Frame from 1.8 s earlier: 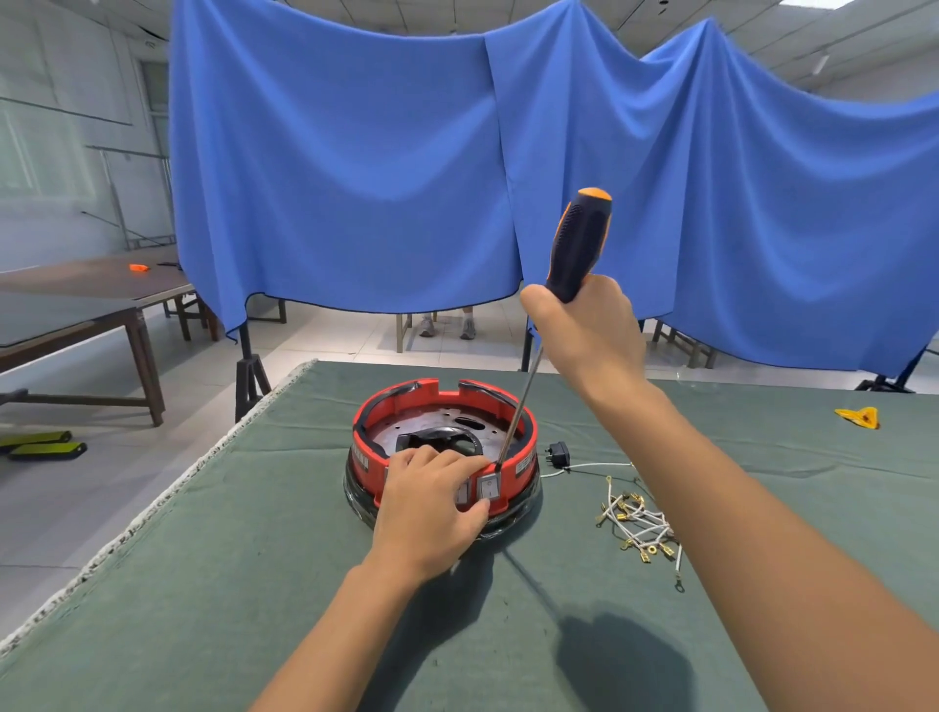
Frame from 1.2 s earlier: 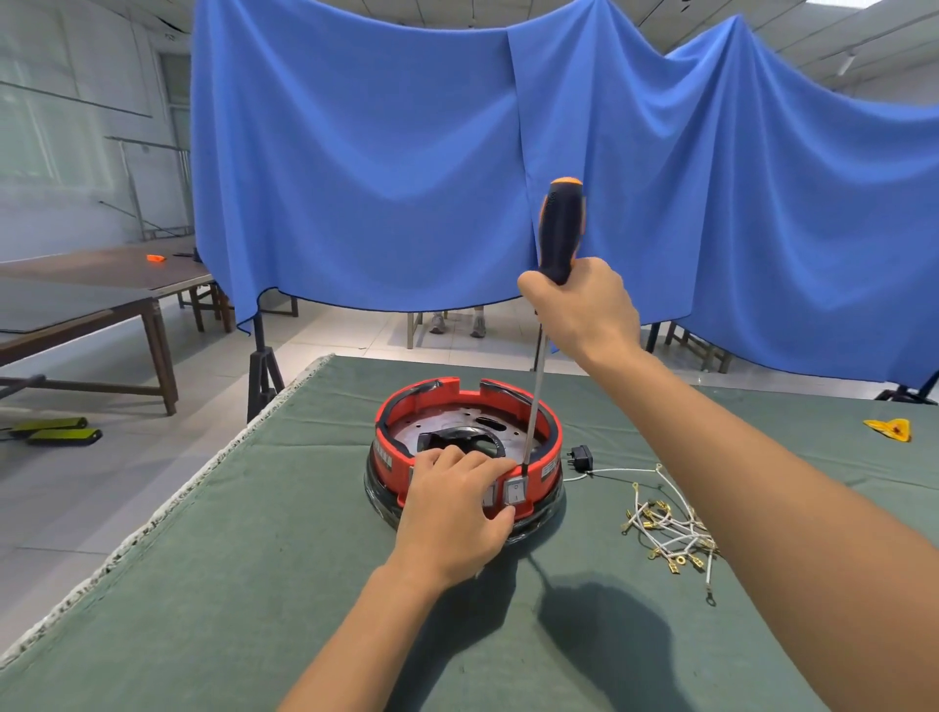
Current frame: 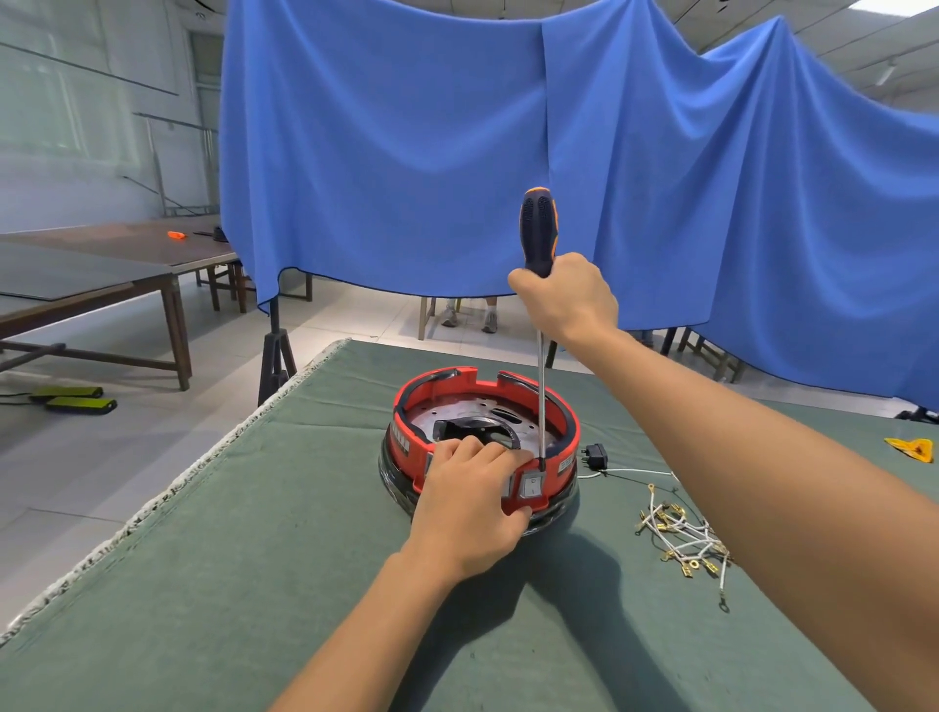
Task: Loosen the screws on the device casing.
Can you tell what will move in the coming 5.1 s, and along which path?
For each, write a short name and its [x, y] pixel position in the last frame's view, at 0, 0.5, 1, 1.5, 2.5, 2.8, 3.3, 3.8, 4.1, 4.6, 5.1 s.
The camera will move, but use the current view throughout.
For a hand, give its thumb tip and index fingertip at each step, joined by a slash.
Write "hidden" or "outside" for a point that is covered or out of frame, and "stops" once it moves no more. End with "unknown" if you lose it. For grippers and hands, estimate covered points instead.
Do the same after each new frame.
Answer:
black and orange screwdriver: [540, 282] [658, 309] [654, 321] [585, 283] [586, 315] [499, 308] [561, 291] [718, 414] [744, 500] [717, 509] [699, 495]
round red and black device casing: [483, 448] [480, 449] [479, 449] [480, 447] [480, 447] [480, 446] [478, 446] [483, 447] [488, 444] [494, 446] [514, 455]
left hand: [535, 500]/[533, 442] [531, 503]/[520, 450] [532, 500]/[516, 451] [533, 502]/[517, 453] [514, 483]/[516, 454] [508, 481]/[512, 462] [507, 482]/[511, 453] [509, 486]/[515, 461] [513, 482]/[518, 460] [515, 484]/[524, 457] [509, 495]/[538, 469]
right hand: [521, 274]/[542, 291] [628, 301]/[651, 334] [622, 311]/[647, 348] [566, 271]/[589, 302] [565, 309]/[605, 333] [486, 296]/[522, 320] [542, 281]/[571, 313] [725, 389]/[721, 404] [755, 479]/[736, 489] [728, 492]/[709, 502] [715, 477]/[696, 486]

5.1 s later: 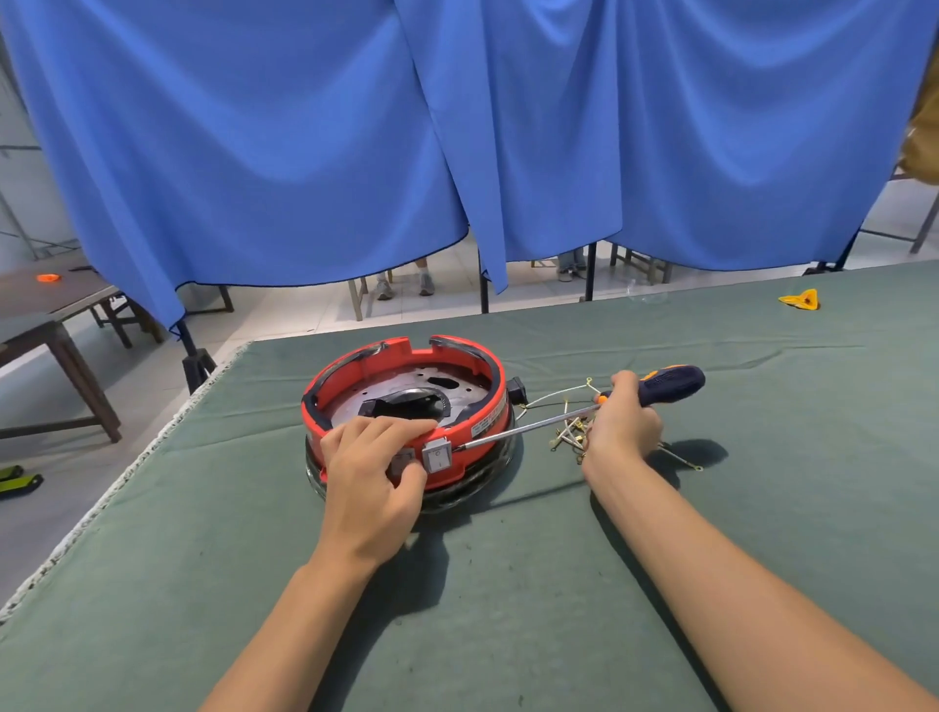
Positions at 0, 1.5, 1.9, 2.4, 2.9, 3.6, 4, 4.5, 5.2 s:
black and orange screwdriver: [606, 402] [573, 388] [556, 381] [617, 400] [604, 412] [562, 385] [597, 414] [577, 411] [579, 413]
left hand: [412, 457]/[438, 424] [402, 423]/[414, 428] [404, 424]/[417, 429] [410, 428]/[421, 430] [409, 428]/[418, 433] [409, 434]/[420, 440] [397, 428]/[408, 434] stops
right hand: [617, 381]/[601, 395] [583, 364]/[573, 380] [559, 356]/[547, 372] [634, 372]/[612, 388] [622, 384]/[596, 394] [574, 355]/[562, 373] [614, 383]/[587, 400] [594, 383]/[573, 403] [597, 380]/[573, 402]

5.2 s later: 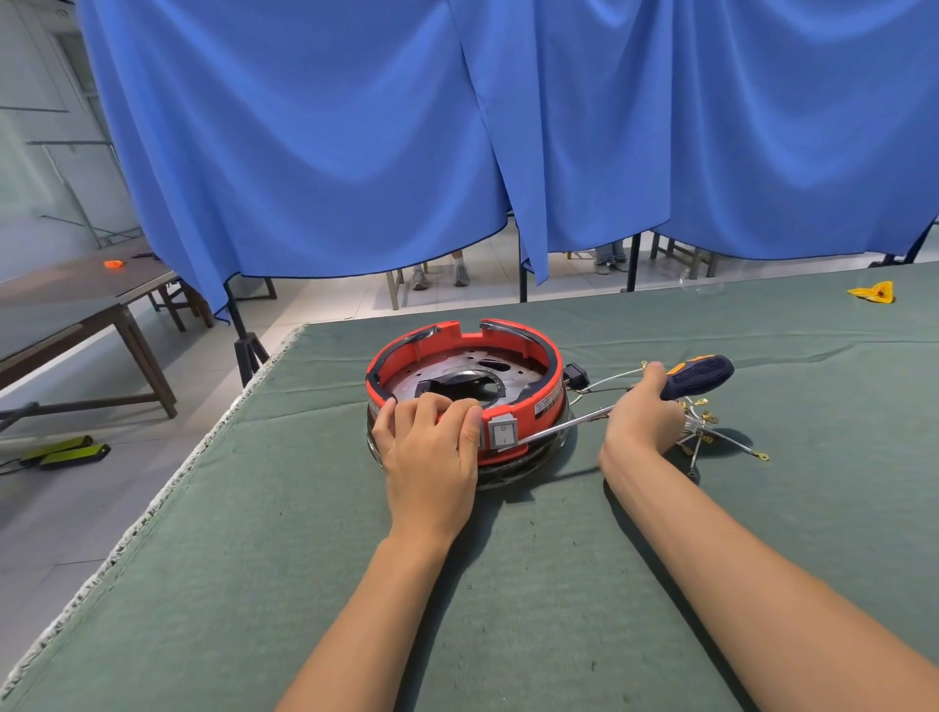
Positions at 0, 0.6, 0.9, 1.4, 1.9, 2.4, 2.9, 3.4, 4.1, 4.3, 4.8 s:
black and orange screwdriver: [638, 399] [644, 396] [659, 400] [652, 405] [674, 379] [728, 351] [632, 394] [587, 408] [679, 435] [671, 411] [643, 369]
small grey switch block: [503, 432] [503, 432] [503, 432] [511, 433] [516, 426] [505, 409] [528, 387] [519, 395] [605, 418] stops
left hand: [469, 406]/[475, 409] [471, 406]/[476, 410] [470, 406]/[477, 412] [501, 442]/[512, 409] [523, 439]/[511, 405] [524, 412]/[502, 389] [512, 357]/[530, 382] [501, 362]/[514, 406] [454, 412]/[456, 413] [473, 419]/[463, 416] [459, 420]/[456, 397]
right hand: [658, 367]/[632, 389] [659, 371]/[635, 388] [673, 372]/[645, 390] [659, 375]/[636, 397] [692, 334]/[671, 360] [726, 306]/[725, 342] [568, 358]/[591, 363] [511, 395]/[529, 403] [623, 374]/[639, 398] [624, 364]/[641, 386] [644, 330]/[667, 359]

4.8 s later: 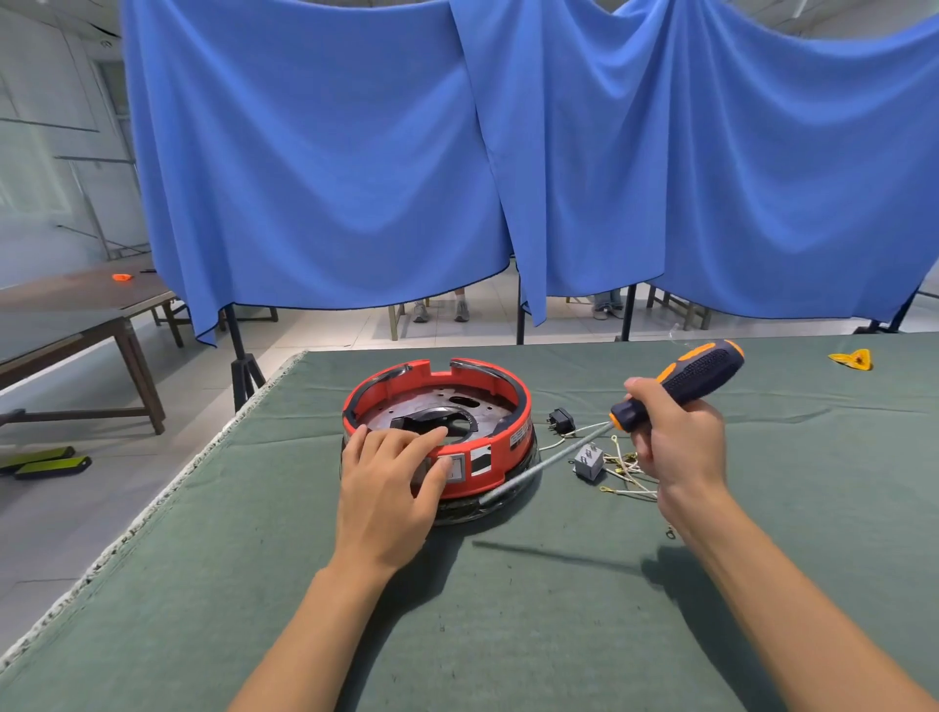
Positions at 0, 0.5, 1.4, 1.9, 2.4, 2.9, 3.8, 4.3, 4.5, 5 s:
black and orange screwdriver: [624, 418] [635, 394] [584, 381] [482, 279] [456, 261] [501, 286] [405, 266] [349, 300] [345, 300] [570, 332]
left hand: [445, 456]/[444, 433] [457, 464]/[458, 445] [475, 473]/[459, 445] [475, 481]/[457, 445] [476, 480]/[454, 440] [475, 478]/[444, 443] [470, 474]/[442, 446] [464, 476]/[434, 459] [465, 477]/[437, 460] [429, 451]/[443, 446]
right hand: [626, 382]/[645, 411] [654, 352]/[630, 375] [586, 341]/[596, 378] [459, 257]/[495, 277] [435, 239]/[461, 255] [487, 245]/[521, 274] [383, 246]/[411, 266] [320, 288]/[348, 286] [318, 290]/[346, 291] [570, 286]/[569, 328]

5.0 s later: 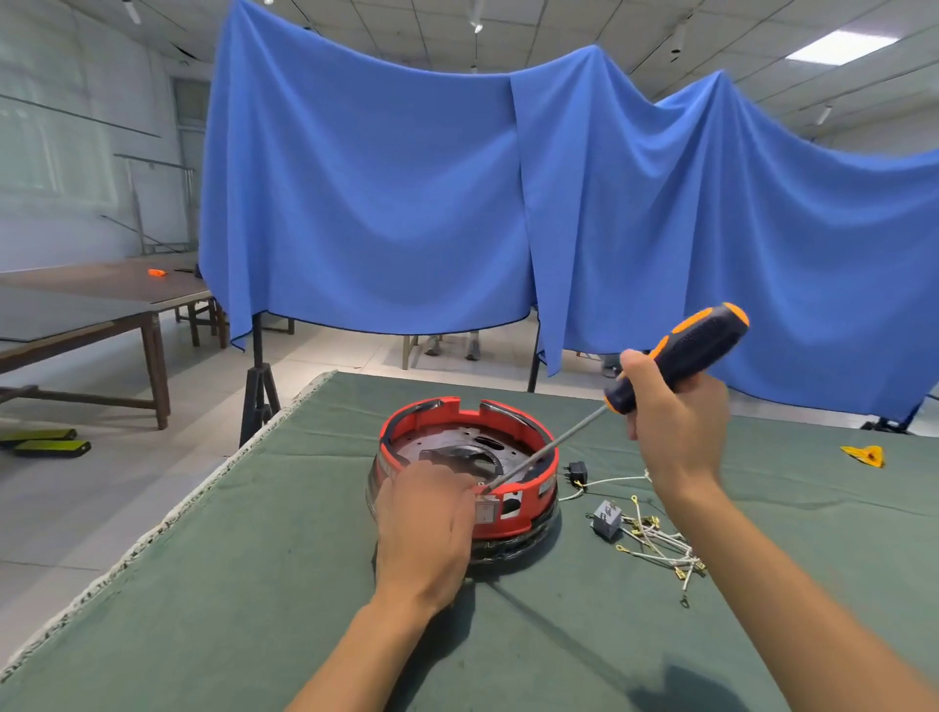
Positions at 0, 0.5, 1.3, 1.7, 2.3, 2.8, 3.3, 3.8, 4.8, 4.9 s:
black and orange screwdriver: [622, 396] [690, 480] [680, 516] [660, 501] [622, 453] [666, 504] [645, 495] [618, 441] [674, 516] [673, 518]
right hand: [627, 355]/[621, 393] [713, 453]/[699, 472] [705, 491]/[686, 507] [684, 479]/[661, 489] [632, 428]/[624, 444] [688, 481]/[661, 498] [664, 471]/[641, 485] [634, 417]/[622, 433] [709, 493]/[675, 509] [708, 497]/[675, 511]

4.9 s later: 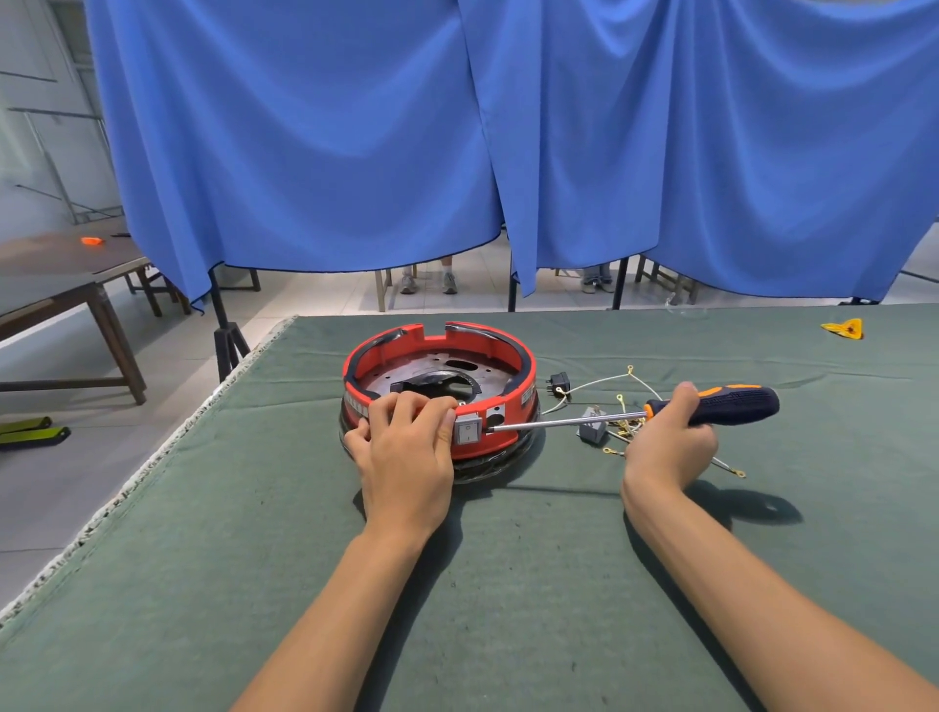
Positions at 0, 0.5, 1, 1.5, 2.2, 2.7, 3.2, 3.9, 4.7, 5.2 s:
black and orange screwdriver: [654, 413] [614, 355] [558, 339] [647, 390] [632, 390] [584, 356] [631, 365] [617, 400] [610, 382] [619, 411]
left hand: [445, 407]/[454, 404] [445, 409]/[455, 404] [447, 410]/[459, 405] [446, 409]/[454, 397] [446, 409]/[457, 404] [447, 407]/[459, 405] [435, 406]/[441, 402] [441, 414]/[440, 395] [441, 409]/[440, 394] [456, 438]/[468, 402]
right hand: [689, 387]/[656, 405] [629, 327]/[609, 351] [558, 309]/[548, 339] [673, 362]/[643, 381] [656, 364]/[624, 384] [597, 325]/[579, 351] [647, 330]/[629, 362] [638, 366]/[610, 395] [632, 351]/[606, 378] [638, 375]/[613, 408]

